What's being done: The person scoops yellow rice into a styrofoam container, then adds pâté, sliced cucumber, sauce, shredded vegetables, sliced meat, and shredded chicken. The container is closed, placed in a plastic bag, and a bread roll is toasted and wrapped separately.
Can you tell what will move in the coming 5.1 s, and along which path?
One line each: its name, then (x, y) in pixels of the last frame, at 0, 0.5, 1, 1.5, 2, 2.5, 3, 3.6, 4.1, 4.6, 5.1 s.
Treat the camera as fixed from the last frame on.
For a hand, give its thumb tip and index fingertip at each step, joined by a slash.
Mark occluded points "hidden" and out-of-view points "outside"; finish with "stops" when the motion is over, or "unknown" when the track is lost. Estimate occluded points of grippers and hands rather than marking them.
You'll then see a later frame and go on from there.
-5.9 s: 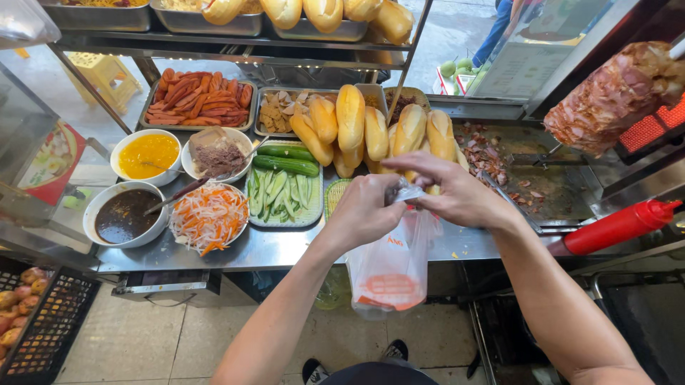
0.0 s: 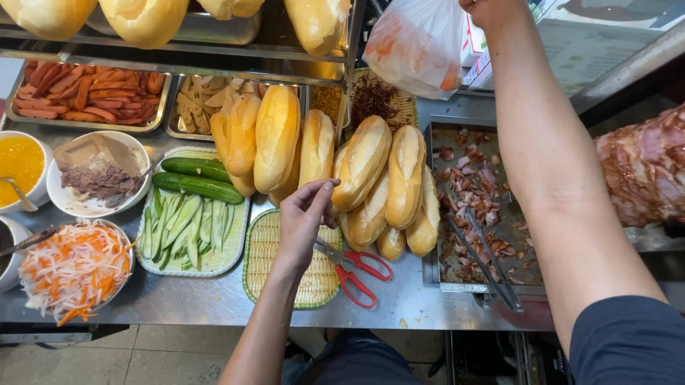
left hand: (329, 186)/(339, 185) (289, 209)/(301, 214) (264, 234)/(250, 205) (159, 294)/(170, 274) (48, 339)/(68, 326) (35, 311)/(40, 302) (23, 311)/(29, 300) (106, 288)/(118, 264) (229, 252)/(235, 221) (260, 285)/(253, 246) outside

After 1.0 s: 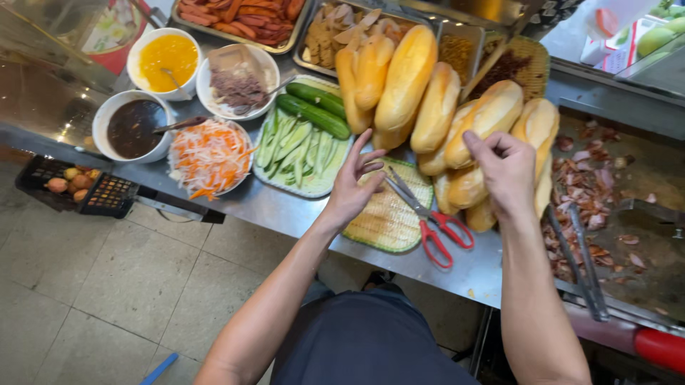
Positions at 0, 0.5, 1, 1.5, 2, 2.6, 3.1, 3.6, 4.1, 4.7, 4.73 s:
left hand: (380, 168)/(371, 139) (274, 196)/(282, 184) (184, 207)/(197, 203) (176, 183)/(178, 178) (170, 180)/(172, 174) (243, 176)/(252, 160) (354, 173)/(361, 147) (366, 212)/(365, 177) outside outside outside
right hand: (471, 136)/(475, 157) (335, 198)/(335, 197) (235, 208)/(237, 198) (196, 191)/(193, 184) (196, 190)/(192, 181) (283, 181)/(293, 181) (428, 226)/(418, 229) (428, 216)/(427, 204) (385, 185)/(382, 175) (356, 191)/(355, 182) (355, 191)/(354, 182)

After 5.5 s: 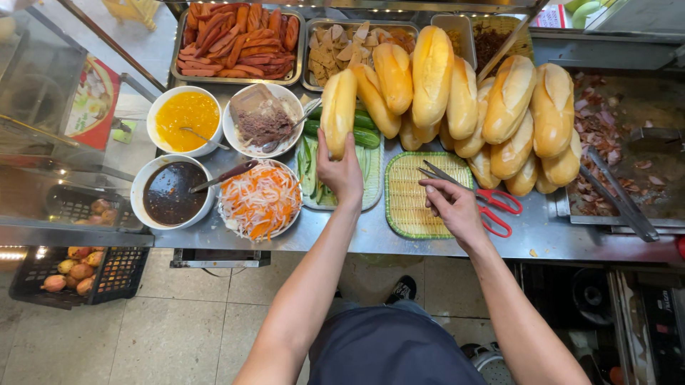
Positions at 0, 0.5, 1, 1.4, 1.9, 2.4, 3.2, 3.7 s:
golden bread roll: (338, 110) (336, 92) (320, 87) stops
metal pâté spoon: (293, 125) (293, 125) (293, 125) (293, 125) (293, 122) (262, 103) (249, 101) (248, 99)
left hand: (349, 135)/(318, 127) (350, 128)/(332, 112) (258, 163)/(253, 143) (214, 197)/(221, 187) (214, 195)/(221, 186) (214, 164)/(219, 156) (183, 153)/(201, 146) (182, 151)/(195, 143)
right hand: (427, 190)/(420, 183) (427, 183)/(420, 176) (337, 170)/(333, 170) (302, 128)/(301, 124) (294, 104)/(295, 111) (280, 93)/(280, 91) (245, 92)/(251, 88) (246, 92)/(251, 89)

